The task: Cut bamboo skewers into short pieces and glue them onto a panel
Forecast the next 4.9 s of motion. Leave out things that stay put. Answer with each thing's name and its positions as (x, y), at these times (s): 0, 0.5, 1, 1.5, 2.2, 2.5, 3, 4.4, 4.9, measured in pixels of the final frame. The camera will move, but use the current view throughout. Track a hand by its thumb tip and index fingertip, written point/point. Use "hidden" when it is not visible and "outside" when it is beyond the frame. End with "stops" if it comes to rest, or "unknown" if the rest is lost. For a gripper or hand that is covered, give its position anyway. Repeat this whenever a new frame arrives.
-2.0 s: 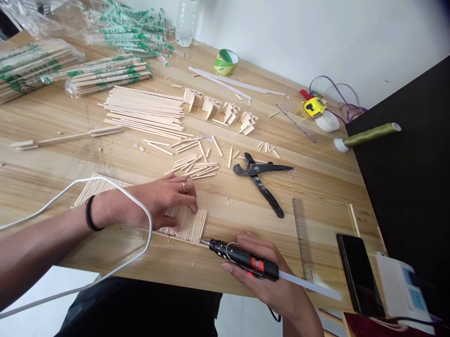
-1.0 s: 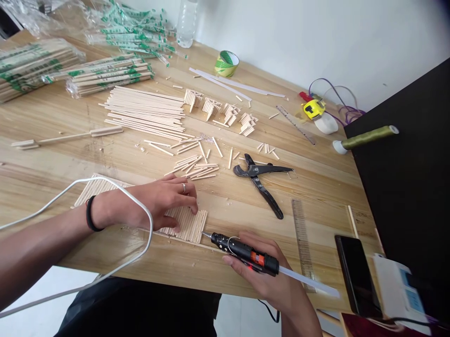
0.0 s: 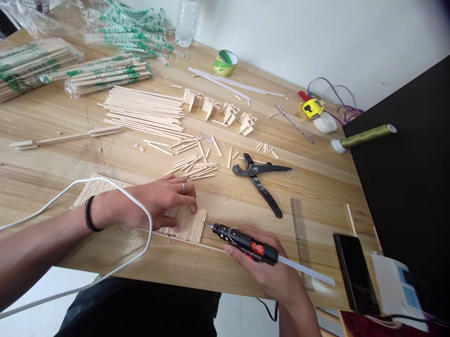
black hot glue gun: (246, 244) (247, 239) (247, 235) (247, 234) (270, 223) (283, 225) (281, 230) stops
left hand: (180, 222)/(195, 216) (180, 221)/(195, 216) (181, 222)/(195, 216) (179, 220)/(194, 216) (184, 195)/(192, 199) (181, 177)/(185, 179) (182, 176)/(183, 180) (127, 128)/(129, 127) (132, 119)/(129, 124)
right hand: (224, 240)/(229, 251) (225, 235)/(239, 253) (226, 232)/(242, 251) (223, 235)/(237, 247) (250, 223)/(249, 227) (264, 225)/(259, 224) (260, 229)/(255, 226) (265, 228)/(256, 223) (268, 228)/(259, 222)

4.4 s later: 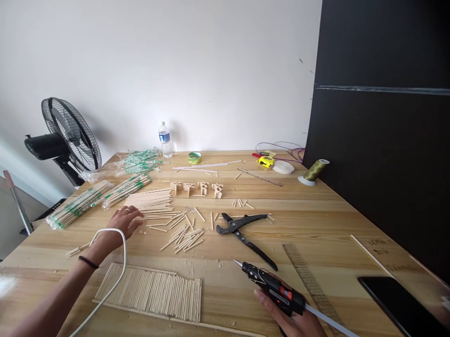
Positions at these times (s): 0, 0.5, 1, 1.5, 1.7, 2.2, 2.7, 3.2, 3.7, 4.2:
long bamboo skewer: hidden hidden (218, 266) (211, 280) (212, 279) (213, 280) (215, 278) (214, 280) stops
left hand: (139, 219)/(141, 217) (143, 212)/(141, 216) (207, 265)/(209, 272) (172, 254)/(179, 262) (175, 259)/(182, 270) (179, 266)/(184, 275) (178, 267)/(187, 278) (179, 266)/(185, 276) (180, 267)/(185, 277) (184, 279)/(183, 278)
right hand: (256, 288)/(254, 286) (255, 287)/(255, 283) (264, 281)/(259, 282) (256, 281)/(258, 276) (254, 283)/(257, 279) (253, 288)/(258, 285) (253, 281)/(263, 283) (252, 282)/(262, 289) (257, 282)/(265, 288) (258, 282)/(265, 284)

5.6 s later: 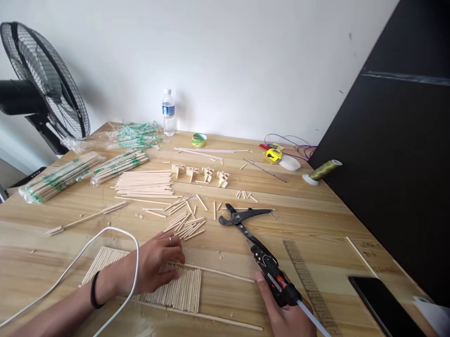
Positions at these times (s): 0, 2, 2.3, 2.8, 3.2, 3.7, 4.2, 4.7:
black hot glue gun: (276, 276) (272, 272) (285, 283) (314, 256) (309, 243) (304, 237) (296, 233) (303, 240)
left hand: (178, 274)/(180, 270) (170, 161)/(168, 156) (169, 163)/(167, 158) (160, 219)/(163, 225) (166, 241)/(169, 250) stops
right hand: (257, 275)/(257, 274) (265, 272)/(260, 275) (273, 280)/(264, 280) (308, 264)/(315, 263) (301, 249)/(310, 246) (303, 242)/(309, 241) (271, 223)/(274, 225) (250, 232)/(244, 214)

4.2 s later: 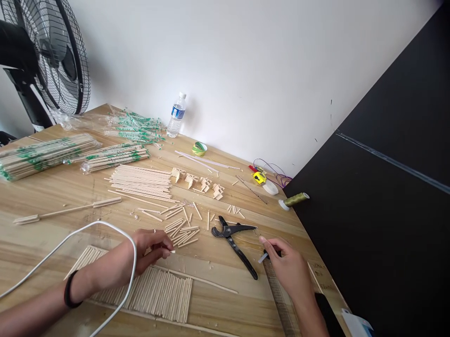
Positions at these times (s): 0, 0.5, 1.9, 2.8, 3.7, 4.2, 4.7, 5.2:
black hot glue gun: (274, 250) (281, 259) stops
black cutting pliers: (231, 234) (230, 231) (189, 276) (211, 276) (224, 257) (227, 260) (251, 245) (235, 220)
short bamboo piece: (172, 252) (172, 250) (178, 275) (198, 277) (212, 256) (205, 262) (197, 268) (197, 268)
left hand: (169, 248)/(168, 256) (171, 248)/(168, 255) (178, 277)/(176, 287) (183, 275)/(185, 249) (238, 233)/(232, 243) (247, 256)/(228, 258) (210, 218)/(208, 220) (222, 229)/(221, 222)
right hand: (259, 239)/(258, 241) (238, 244)/(234, 227) (203, 273)/(196, 256) (223, 286)/(220, 284) (228, 266)/(231, 263) (224, 263)/(229, 257) (251, 251)/(253, 254) (236, 228)/(239, 225)

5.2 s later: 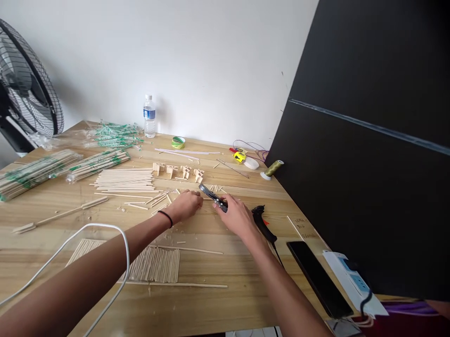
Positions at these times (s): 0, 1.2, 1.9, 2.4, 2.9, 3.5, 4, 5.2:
black cutting pliers: (214, 198) (205, 210) stops
long bamboo skewer: (192, 250) (192, 250) (198, 271) (199, 267) (200, 267) (200, 264) (201, 265) (205, 266)
left hand: (205, 209)/(204, 203) (171, 239)/(175, 247) (170, 249)/(173, 247) (169, 251)/(170, 248) (167, 254)/(169, 249) (167, 255)/(169, 249) (169, 251)/(168, 255) (169, 247)/(170, 253)
right hand: (216, 204)/(219, 201) (194, 221)/(189, 221) (175, 245)/(173, 252) (174, 245)/(172, 253) (175, 246)/(174, 255) (178, 244)/(174, 248) (176, 247)/(176, 256) (186, 244)/(184, 249)

